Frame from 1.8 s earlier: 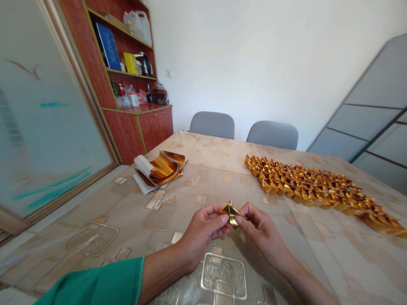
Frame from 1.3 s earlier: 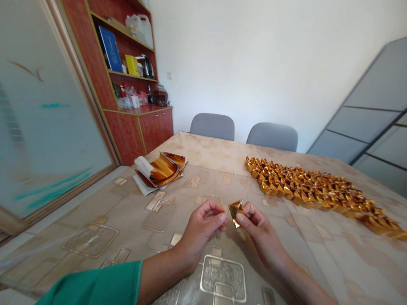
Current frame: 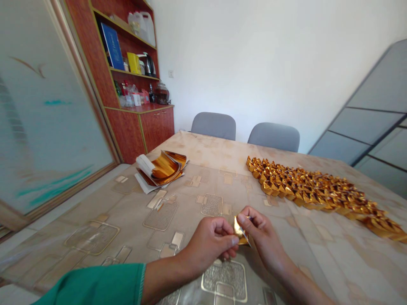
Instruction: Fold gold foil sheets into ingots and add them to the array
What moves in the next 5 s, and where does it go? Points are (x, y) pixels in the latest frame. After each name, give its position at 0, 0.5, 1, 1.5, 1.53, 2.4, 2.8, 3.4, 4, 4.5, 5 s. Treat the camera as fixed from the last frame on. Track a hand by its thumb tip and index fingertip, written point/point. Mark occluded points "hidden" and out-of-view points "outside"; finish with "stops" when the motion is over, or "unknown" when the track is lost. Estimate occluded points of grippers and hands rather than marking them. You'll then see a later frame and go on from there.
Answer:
folded gold foil ingot: (240, 230) (236, 214) (235, 215) (236, 217) (236, 217) (243, 238) (241, 244) (238, 234) (234, 237) (237, 238) (234, 234)
left hand: (243, 239)/(233, 241) (230, 218)/(227, 218) (229, 216)/(227, 215) (234, 216)/(228, 217) (235, 216)/(228, 218) (238, 233)/(235, 231) (235, 233)/(230, 232) (235, 230)/(233, 216) (239, 226)/(235, 221) (241, 235)/(237, 221) (237, 224)/(236, 220)
right hand: (240, 214)/(244, 229) (237, 216)/(241, 225) (234, 218)/(236, 227) (244, 214)/(238, 224) (246, 213)/(237, 223) (246, 225)/(241, 236) (247, 226)/(241, 236) (243, 219)/(239, 231) (241, 229)/(243, 237) (245, 229)/(245, 238) (241, 229)/(234, 228)

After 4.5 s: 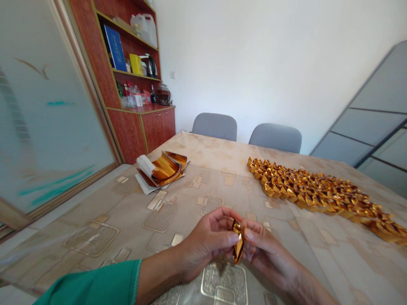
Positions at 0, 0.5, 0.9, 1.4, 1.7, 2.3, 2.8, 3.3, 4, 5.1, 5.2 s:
folded gold foil ingot: (238, 241) (234, 237) (233, 234) (241, 219) (230, 226) (232, 234) (231, 232) (229, 235) (237, 232) (229, 219) (228, 219)
left hand: (242, 238)/(238, 223) (238, 227)/(237, 223) (235, 245)/(239, 226) (230, 220)/(231, 205) (232, 224)/(231, 216) (237, 225)/(236, 222) (237, 237)/(235, 223) (232, 237)/(231, 222) (233, 226)/(229, 220) (228, 217)/(223, 211) (228, 217)/(224, 211)
right hand: (245, 232)/(246, 241) (242, 231)/(234, 231) (245, 225)/(236, 235) (254, 221)/(248, 224) (244, 232)/(233, 232) (240, 234)/(232, 231) (240, 230)/(234, 233) (235, 231)/(232, 237) (239, 227)/(232, 234) (234, 226)/(234, 231) (234, 225)/(235, 230)

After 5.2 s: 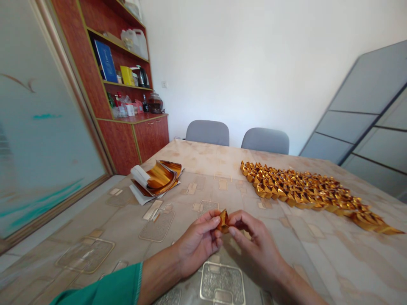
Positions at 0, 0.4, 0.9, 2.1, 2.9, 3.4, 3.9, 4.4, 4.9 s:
folded gold foil ingot: (223, 222) (247, 206) (344, 227) hidden hidden hidden hidden hidden hidden
gold foil sheet with white back: (158, 176) (158, 176) (158, 176) (158, 176) (158, 176) (157, 175) (173, 170) (230, 233) (209, 213)
left hand: (223, 220)/(219, 215) (220, 219)/(217, 214) (222, 225)/(219, 220) (176, 183)/(182, 180) (154, 186)/(160, 189) (156, 184)/(156, 190) (173, 184)/(182, 183) (218, 241)/(220, 244) (204, 217)/(200, 203)
right hand: (229, 227)/(230, 233) (252, 210)/(251, 214) (347, 228)/(345, 230) (278, 196)/(277, 201) (225, 219)/(225, 229) (226, 219)/(224, 228) (228, 211)/(223, 205) (231, 209)/(234, 198) (229, 230)/(218, 227)

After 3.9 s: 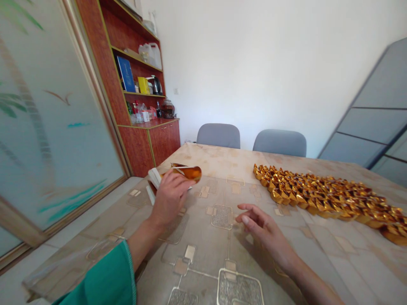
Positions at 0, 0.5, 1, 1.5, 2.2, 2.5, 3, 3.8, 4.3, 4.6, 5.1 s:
gold foil sheet with white back: (190, 174) (248, 240) (227, 218) (243, 254) (241, 242) (242, 241) (242, 238) (242, 238) (242, 238) (244, 236) (244, 240)
left hand: (188, 186)/(196, 186) (234, 248)/(236, 251) (219, 221)/(214, 207) (231, 269)/(236, 265) (225, 251)/(238, 238) (228, 251)/(230, 255) outside/(252, 255) outside/(252, 259) outside/(251, 261) outside/(251, 258) outside/(251, 259)
right hand: (244, 216)/(238, 209) (247, 215)/(248, 203) (246, 236)/(234, 232) (260, 278)/(246, 270) (256, 242)/(256, 250) (253, 238)/(256, 248) (251, 236)/(258, 246) (253, 236)/(260, 249) (257, 233)/(258, 234) (259, 261)/(251, 262) (275, 276)/(263, 267)

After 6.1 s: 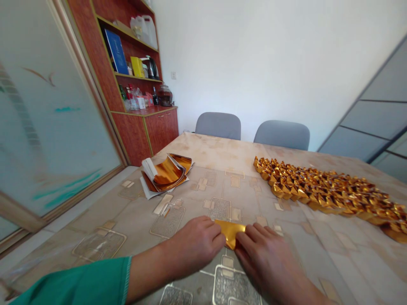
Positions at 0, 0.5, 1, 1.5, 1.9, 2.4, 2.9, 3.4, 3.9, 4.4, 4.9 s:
gold foil sheet with white back: (232, 233) (232, 231) (233, 235) (240, 236) (238, 237) stops
left hand: (223, 242)/(217, 247) (221, 236)/(216, 243) (224, 249)/(224, 246) (230, 251)/(227, 250) (230, 251)/(230, 242) (228, 253)/(225, 240) (222, 240)/(218, 240) (221, 239)/(217, 238) (223, 238)/(220, 234) (230, 268)/(239, 255) (232, 246)/(224, 251)
right hand: (238, 246)/(239, 249) (239, 245)/(240, 251) (245, 243)/(244, 254) (235, 250)/(234, 258) (236, 249)/(238, 264) (238, 250)/(238, 262) (240, 247)/(241, 257) (240, 246)/(240, 253) (241, 243)/(237, 245) (243, 247)/(238, 246) (241, 252)/(238, 252)

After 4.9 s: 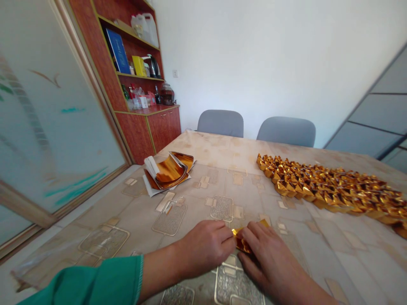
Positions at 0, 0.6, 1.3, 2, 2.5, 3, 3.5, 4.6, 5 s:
gold foil sheet with white back: (240, 238) (238, 230) (241, 217) (229, 263) (230, 238) (229, 236) (229, 245) (220, 237) (223, 234)
left hand: (235, 243)/(227, 249) (233, 229)/(227, 232) (245, 221)/(239, 205) (243, 231)/(244, 197) (229, 227)/(239, 233) (226, 272)/(227, 262) (222, 234)/(225, 240) (202, 257)/(213, 255) (205, 263)/(220, 253)
right hand: (244, 250)/(241, 250) (249, 236)/(251, 248) (245, 234)/(242, 232) (242, 253)/(237, 259) (233, 252)/(229, 246) (237, 250)/(232, 245) (242, 264)/(227, 236) (229, 241)/(231, 251) (230, 242)/(230, 249)

